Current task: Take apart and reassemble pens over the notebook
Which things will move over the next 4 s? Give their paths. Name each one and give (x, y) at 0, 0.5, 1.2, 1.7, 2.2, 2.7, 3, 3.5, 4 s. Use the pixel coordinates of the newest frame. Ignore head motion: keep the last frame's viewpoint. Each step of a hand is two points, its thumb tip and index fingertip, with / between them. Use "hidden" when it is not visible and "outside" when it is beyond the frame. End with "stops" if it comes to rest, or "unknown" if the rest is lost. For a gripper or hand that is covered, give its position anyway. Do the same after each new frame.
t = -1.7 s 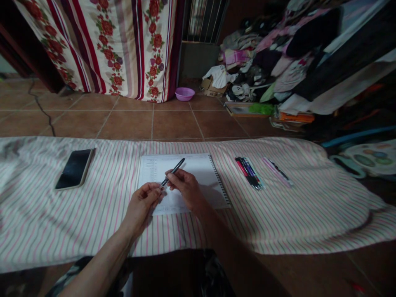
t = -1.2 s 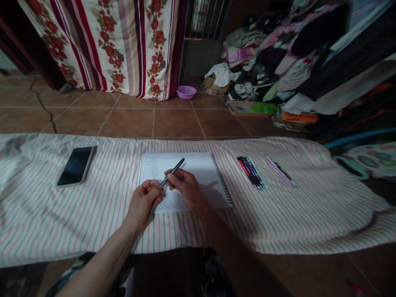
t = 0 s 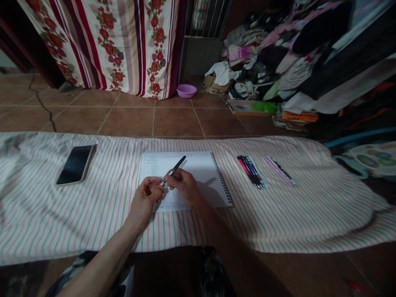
black pen barrel: (177, 166) (176, 167) (177, 168) (177, 168) (179, 170) (184, 168) (189, 165) (209, 164) (176, 168)
pen ink refill with tip: (163, 182) (163, 183) (164, 182) (163, 181) (165, 181) (169, 180) (171, 180) (168, 171) (174, 167)
left hand: (165, 186)/(161, 183) (165, 184)/(162, 182) (164, 184)/(163, 183) (164, 183)/(162, 182) (163, 183)/(161, 184) (163, 185)/(163, 185) (163, 185)/(163, 185) (157, 182)/(156, 181) (170, 179)/(168, 179)
right hand: (164, 177)/(167, 178) (163, 178)/(166, 177) (166, 176)/(166, 175) (163, 181)/(167, 176) (167, 175)/(165, 180) (176, 165)/(173, 172) (183, 161)/(180, 167) (202, 160)/(198, 162) (165, 170)/(166, 177)

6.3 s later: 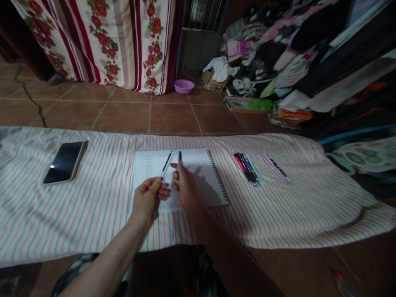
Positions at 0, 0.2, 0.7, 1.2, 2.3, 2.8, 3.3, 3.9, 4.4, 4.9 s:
black pen barrel: (188, 163) (191, 162) (193, 159) (186, 161) (185, 159) (185, 160) (181, 161) (180, 161) (175, 164) (177, 166)
pen ink refill with tip: (166, 166) (164, 167) (171, 179) (169, 179) (167, 178) (167, 178) (165, 179) (164, 179) (162, 180) (166, 181)
left hand: (164, 179)/(163, 181) (161, 181)/(160, 182) (162, 192)/(162, 196) (160, 192)/(160, 195) (159, 191)/(157, 194) (159, 191)/(157, 194) (160, 190)/(158, 191) (158, 188)/(158, 190) (161, 185)/(160, 186) (172, 182)/(168, 179)

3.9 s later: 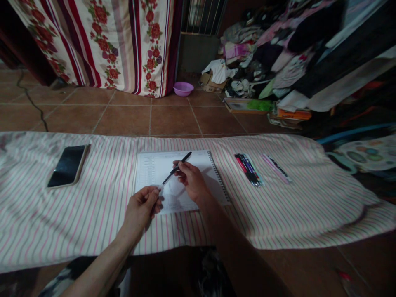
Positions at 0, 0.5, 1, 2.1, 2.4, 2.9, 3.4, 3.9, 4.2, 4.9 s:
left hand: (161, 189)/(160, 191) (164, 187)/(163, 188) (175, 183)/(171, 181) (178, 182)/(173, 179) (177, 182)/(173, 180) (176, 182)/(173, 180) (178, 183)/(175, 180) (179, 183)/(176, 179) (179, 183)/(176, 179) (175, 180)/(174, 180)
right hand: (178, 163)/(175, 163) (172, 166)/(174, 170) (171, 169)/(174, 175) (176, 169)/(179, 174) (174, 171)/(178, 175) (180, 167)/(176, 165) (178, 169)/(178, 166) (180, 167)/(177, 168) (179, 168)/(180, 171) (181, 166)/(176, 164)

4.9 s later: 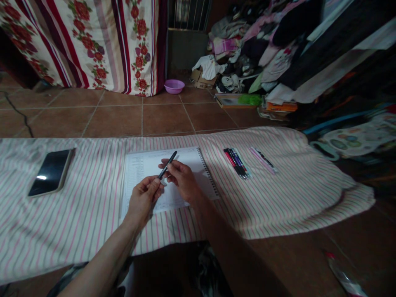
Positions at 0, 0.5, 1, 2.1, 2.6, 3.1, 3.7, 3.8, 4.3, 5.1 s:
right hand: (167, 164)/(163, 162) (165, 166)/(163, 167) (164, 166)/(161, 166) (163, 168)/(165, 170) (161, 169)/(163, 171) (163, 167)/(162, 167) (163, 169)/(163, 170) (162, 170)/(164, 171) (162, 169)/(162, 169) (162, 169)/(166, 174)

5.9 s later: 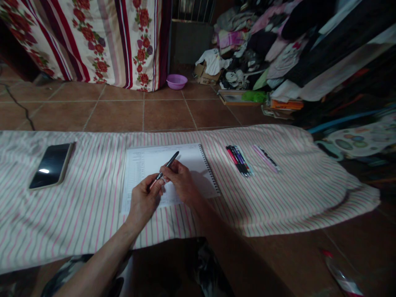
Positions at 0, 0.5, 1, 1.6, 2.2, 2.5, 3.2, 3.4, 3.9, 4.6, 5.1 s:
right hand: (161, 168)/(165, 171) (164, 167)/(162, 164) (162, 167)/(165, 169) (161, 168)/(165, 170) (163, 168)/(163, 167) (162, 167)/(163, 168) (161, 168)/(164, 173) (166, 165)/(163, 162) (164, 165)/(167, 169) (164, 166)/(166, 168) (167, 165)/(163, 161)

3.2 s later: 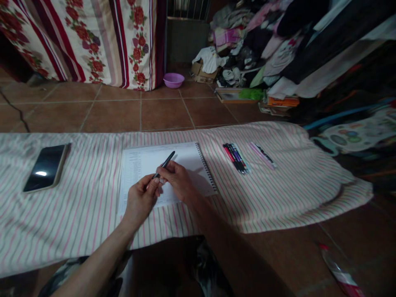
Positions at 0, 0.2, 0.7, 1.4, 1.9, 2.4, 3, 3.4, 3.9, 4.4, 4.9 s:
right hand: (157, 168)/(160, 172) (162, 164)/(159, 161) (160, 165)/(164, 169) (160, 166)/(162, 168) (163, 164)/(160, 160) (159, 165)/(162, 169) (161, 165)/(161, 165) (161, 163)/(161, 165) (161, 164)/(161, 165) (163, 162)/(160, 161) (160, 164)/(164, 168)

